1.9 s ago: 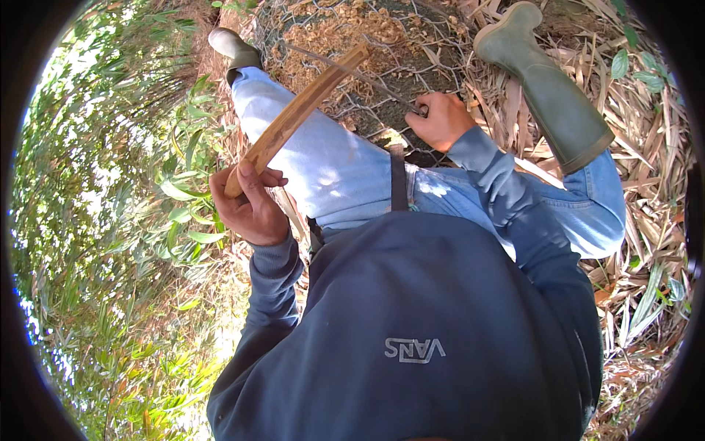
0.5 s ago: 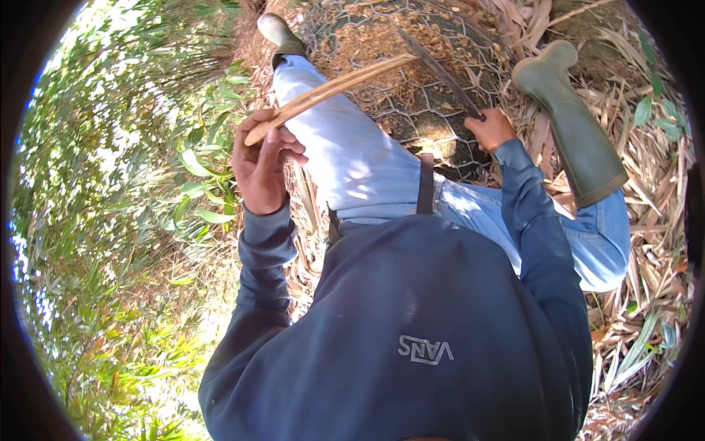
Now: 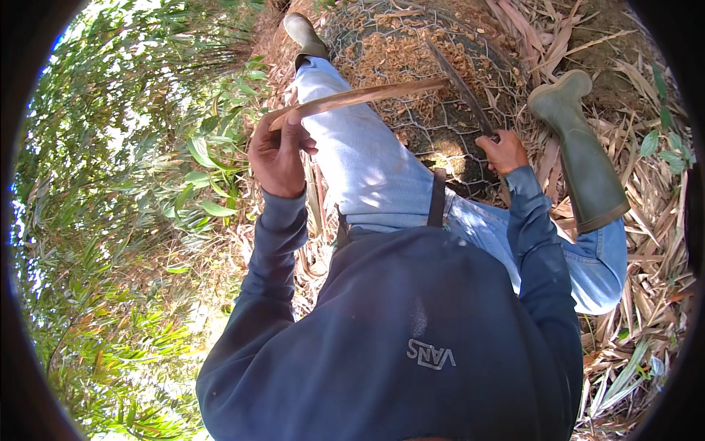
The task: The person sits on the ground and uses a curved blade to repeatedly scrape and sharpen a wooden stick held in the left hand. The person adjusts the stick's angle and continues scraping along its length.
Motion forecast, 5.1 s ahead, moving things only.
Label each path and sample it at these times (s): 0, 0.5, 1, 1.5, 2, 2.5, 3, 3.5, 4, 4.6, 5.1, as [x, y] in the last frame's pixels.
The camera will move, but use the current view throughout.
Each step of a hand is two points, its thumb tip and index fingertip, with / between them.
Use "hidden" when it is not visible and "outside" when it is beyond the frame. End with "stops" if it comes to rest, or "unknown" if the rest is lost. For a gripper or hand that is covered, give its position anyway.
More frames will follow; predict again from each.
flat wooden stick: [355, 97] [351, 92] [357, 101] [358, 98] [356, 101] [362, 104] [368, 106] [364, 109] [374, 116] [370, 114] [372, 122]
curved machete with holes in the blade: [465, 92] [362, 120] [391, 108] [404, 111] [386, 127] [364, 146] [432, 105] [415, 120] [398, 136] [438, 111] [376, 150]
left hand: [292, 114]/[298, 110] [295, 116]/[295, 101] [310, 122]/[308, 106] [300, 124]/[297, 112] [296, 118]/[293, 108] [306, 133]/[306, 120] [313, 137]/[315, 122] [317, 138]/[318, 125] [325, 149]/[329, 136] [326, 147]/[328, 131] [342, 156]/[335, 143]
right hand: [478, 137]/[485, 146] [420, 160]/[432, 152] [432, 153]/[442, 152] [444, 145]/[451, 147] [462, 131]/[469, 136] [436, 175]/[445, 175] [455, 150]/[463, 153] [460, 155]/[465, 157] [453, 172]/[460, 170] [471, 150]/[476, 153] [442, 187]/[451, 185]

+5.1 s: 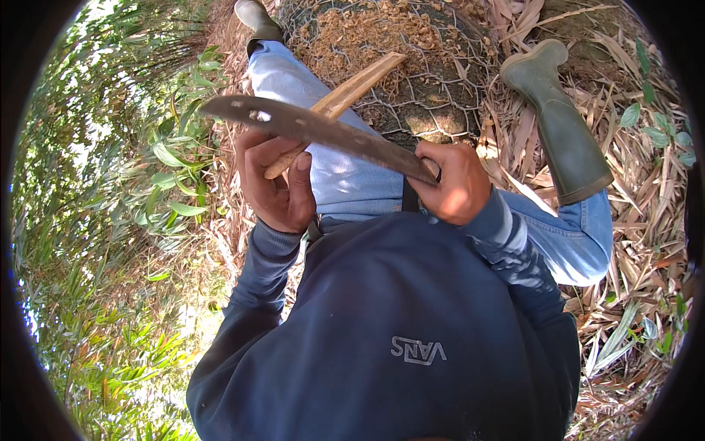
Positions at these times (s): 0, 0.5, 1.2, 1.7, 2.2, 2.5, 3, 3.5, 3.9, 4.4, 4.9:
flat wooden stick: [331, 108] [332, 109] [335, 107] [332, 104] [327, 98] [316, 87] outside outside outside outside [407, 9]
curved machete with holes in the blade: [339, 136] [370, 107] [382, 97] [400, 75] [426, 75] [425, 71] [454, 51] [467, 56] [441, 45] [435, 62] [448, 32]
left hand: [300, 151]/[291, 137] [304, 149]/[293, 138] [296, 149]/[289, 136] [293, 141]/[284, 131] [281, 137]/[277, 125] [261, 115]/[239, 90] [389, 26]/[371, 19] [367, 21]/[373, 21] [369, 35]/[385, 37] [385, 58]/[385, 57] [396, 72]/[399, 69]
right hand: [415, 170]/[424, 166] [420, 152]/[432, 151] [432, 137]/[440, 137] [436, 117]/[444, 121] [443, 113]/[450, 116] [447, 115]/[452, 121] [464, 105]/[468, 116] [470, 102]/[471, 112] [454, 96]/[462, 97] [459, 121]/[475, 118] [486, 81]/[506, 83]

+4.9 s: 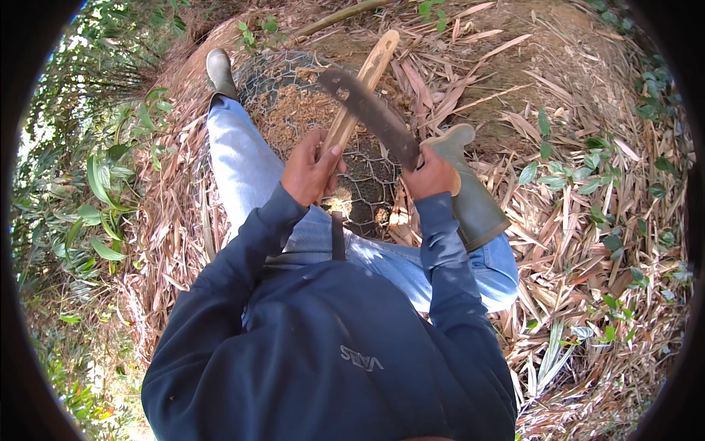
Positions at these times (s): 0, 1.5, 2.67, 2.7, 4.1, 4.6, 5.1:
flat wooden stick: [357, 99] [324, 168] [318, 192] stops
curved machete with holes in the blade: [379, 119] [343, 179] [322, 190] [319, 197] [344, 143] [342, 147] [332, 151]
left hand: [339, 147]/[340, 145] [319, 203]/[325, 182] [313, 229]/[320, 232] stops
right hand: [402, 158]/[418, 159] [379, 209]/[388, 203] [363, 200]/[370, 199] [363, 201]/[370, 199] [369, 172]/[376, 172] [371, 171]/[380, 172] [364, 170]/[373, 171]

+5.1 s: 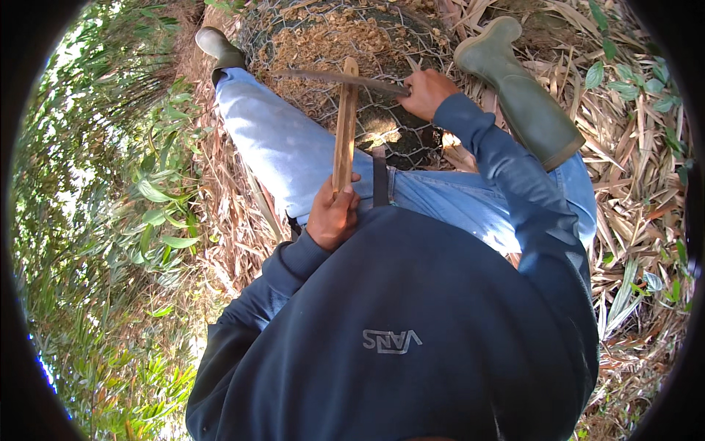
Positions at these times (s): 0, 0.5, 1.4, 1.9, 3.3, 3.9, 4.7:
flat wooden stick: [345, 135] [339, 134] [338, 135] [336, 133] [331, 138] [329, 138] [327, 135]
curved machete with holes in the blade: [355, 80] [362, 80] [365, 83] [372, 73] [384, 65] [375, 72] hidden
left hand: [349, 182]/[357, 175] [329, 171]/[349, 187] [328, 171]/[346, 191] [330, 173]/[346, 191] [323, 171]/[338, 190] [321, 171]/[336, 187] [311, 171]/[318, 187]
right hand: [399, 93]/[411, 91] [402, 107]/[410, 106] [402, 104]/[414, 102] [411, 91]/[422, 89] [417, 88]/[428, 87] [413, 95]/[424, 96] [400, 96]/[408, 94]

